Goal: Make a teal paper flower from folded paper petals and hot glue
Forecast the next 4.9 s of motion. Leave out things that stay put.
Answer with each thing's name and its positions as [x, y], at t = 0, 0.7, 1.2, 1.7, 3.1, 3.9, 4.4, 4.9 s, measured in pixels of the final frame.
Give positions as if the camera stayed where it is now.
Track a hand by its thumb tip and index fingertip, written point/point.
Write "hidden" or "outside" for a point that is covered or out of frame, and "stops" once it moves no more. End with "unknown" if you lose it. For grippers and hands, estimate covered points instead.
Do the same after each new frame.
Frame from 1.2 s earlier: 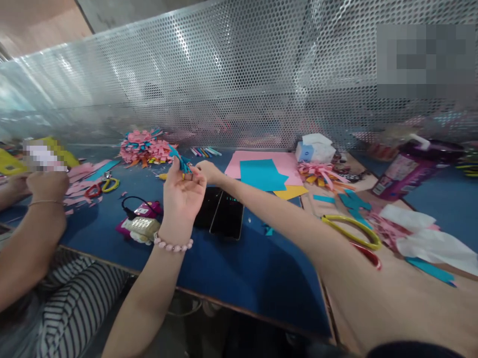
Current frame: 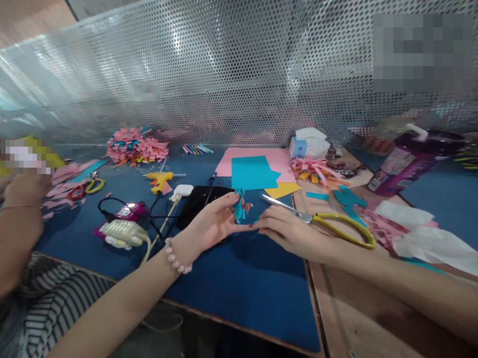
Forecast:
teal paper flower: [240, 207] [241, 210] [241, 209] [239, 207] [261, 216] stops
folded teal paper petal: [254, 229] [255, 234] [255, 230] [256, 223] [269, 213] [267, 215] [265, 214] [263, 213]
left hand: [237, 195]/[236, 197] [241, 199]/[241, 202] [240, 199]/[241, 201] [237, 195]/[237, 200] [254, 213]/[253, 209] [258, 218]/[256, 214] stops
right hand: [261, 232]/[252, 230] [263, 236]/[258, 234] [268, 229]/[255, 227] [261, 221]/[251, 220] [275, 214]/[279, 199] [274, 217]/[285, 201] [271, 215]/[278, 199] [268, 217]/[266, 219]

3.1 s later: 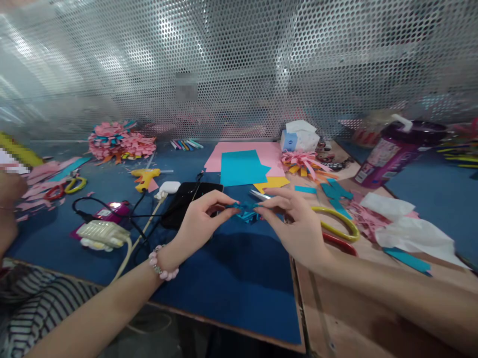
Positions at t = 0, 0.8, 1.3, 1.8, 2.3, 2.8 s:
left hand: [238, 209]/[238, 205] [242, 214]/[240, 210] [242, 213]/[240, 208] [241, 213]/[238, 207] [242, 213]/[240, 208] [245, 218]/[244, 215]
right hand: [259, 209]/[263, 194] [258, 213]/[269, 196] [255, 211]/[263, 194] [253, 212]/[251, 215] [253, 213]/[252, 220] [253, 217]/[252, 217]

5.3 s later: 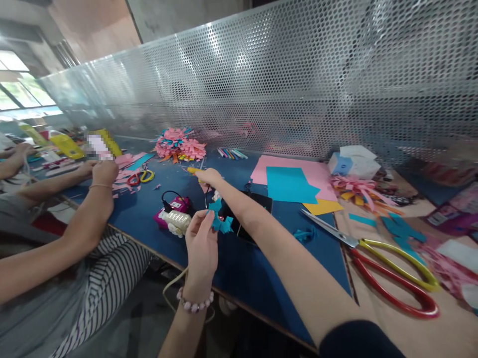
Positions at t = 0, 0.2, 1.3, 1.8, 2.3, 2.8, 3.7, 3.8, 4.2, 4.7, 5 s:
yellow hot glue gun: hidden [223, 141] [377, 209] [367, 224] [357, 233] [359, 240] [362, 244] [362, 244] [362, 249] [351, 256] [344, 261]
teal paper flower: [220, 218] [225, 217] [273, 207] [276, 210] [281, 213] [287, 218] [291, 220] [290, 220] [287, 217] [286, 217] [285, 213]
left hand: [214, 211]/[212, 215] [217, 212]/[214, 214] [273, 195]/[268, 191] [274, 204]/[267, 198] [276, 206]/[271, 202] [280, 212]/[280, 210] [282, 214]/[284, 213] [281, 215]/[283, 213] [279, 215]/[282, 213] stops

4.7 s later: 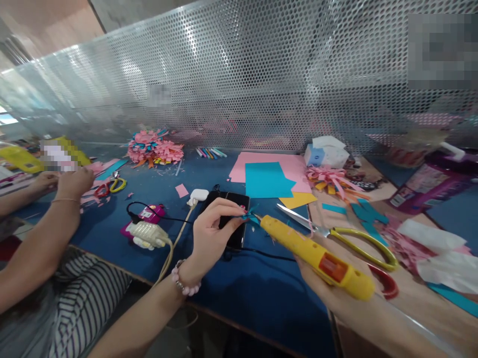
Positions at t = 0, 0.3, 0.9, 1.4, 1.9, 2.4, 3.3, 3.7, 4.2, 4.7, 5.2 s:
yellow hot glue gun: [314, 251] [308, 257] [229, 196] [197, 172] [179, 183] stops
teal paper flower: [250, 218] [249, 214] [237, 205] [223, 205] [203, 195] [229, 204] [245, 216] [244, 212] [245, 214] [242, 215] [244, 222]
folded teal paper petal: hidden hidden hidden hidden hidden [274, 232] [274, 232] [287, 344] [274, 265] [271, 226] [265, 240]
left hand: [244, 217]/[245, 215] [243, 216]/[245, 214] [231, 199]/[225, 195] [219, 196]/[213, 195] [199, 189]/[199, 191] [227, 197]/[225, 199] [244, 207]/[245, 209] [246, 205]/[244, 205] [244, 207]/[243, 209] [241, 209]/[241, 211] [247, 213]/[245, 216]

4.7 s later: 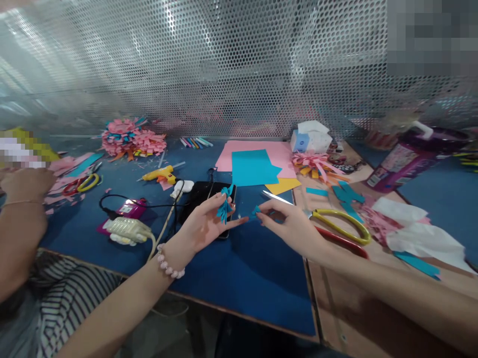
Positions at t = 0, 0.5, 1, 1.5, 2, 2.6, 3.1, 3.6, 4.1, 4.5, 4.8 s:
teal paper flower: [225, 203] [227, 210] [223, 204] [223, 203] [223, 202] [238, 211] [246, 218] stops
folded teal paper petal: [255, 212] [249, 226] [246, 221] [248, 220] [245, 218] [256, 205] [255, 212] [255, 212] [254, 210] stops
left hand: [224, 197]/[224, 199] [230, 200]/[227, 204] [223, 198]/[223, 197] [221, 195]/[222, 197] [221, 195]/[221, 197] [237, 203]/[230, 203] [245, 218]/[242, 214] [246, 217]/[244, 215] [248, 216]/[246, 214] [243, 211]/[240, 207] [244, 214]/[241, 211]
right hand: [259, 214]/[257, 215] [259, 224]/[250, 225] [251, 231]/[246, 228] [260, 227]/[247, 223] [254, 226]/[244, 216] [266, 205]/[272, 193] [267, 212]/[285, 206] [267, 212]/[286, 207] [263, 210]/[283, 202] [257, 213]/[260, 194] [255, 215]/[255, 218]

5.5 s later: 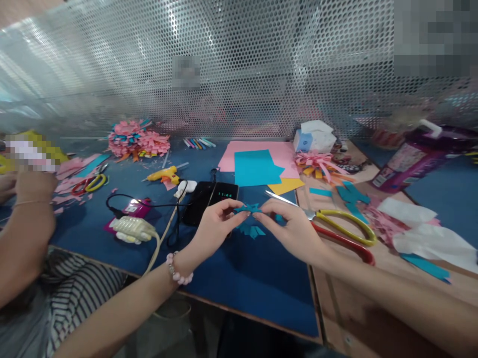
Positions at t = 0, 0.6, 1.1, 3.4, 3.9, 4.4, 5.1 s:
yellow hot glue gun: [164, 175] [164, 175] [164, 175] hidden hidden [169, 161] [278, 174]
teal paper flower: [249, 217] [252, 222] [254, 223] hidden hidden [179, 149] [276, 223]
folded teal paper petal: [253, 209] [256, 217] [257, 218] hidden hidden hidden hidden
left hand: [249, 213]/[245, 210] [252, 221]/[250, 219] [253, 223]/[252, 222] unknown
right hand: [257, 212]/[261, 224] [258, 219]/[259, 222] [260, 220]/[262, 225] [266, 218]/[255, 210] [266, 218]/[254, 212] [268, 209]/[259, 205] [273, 188]/[264, 193]

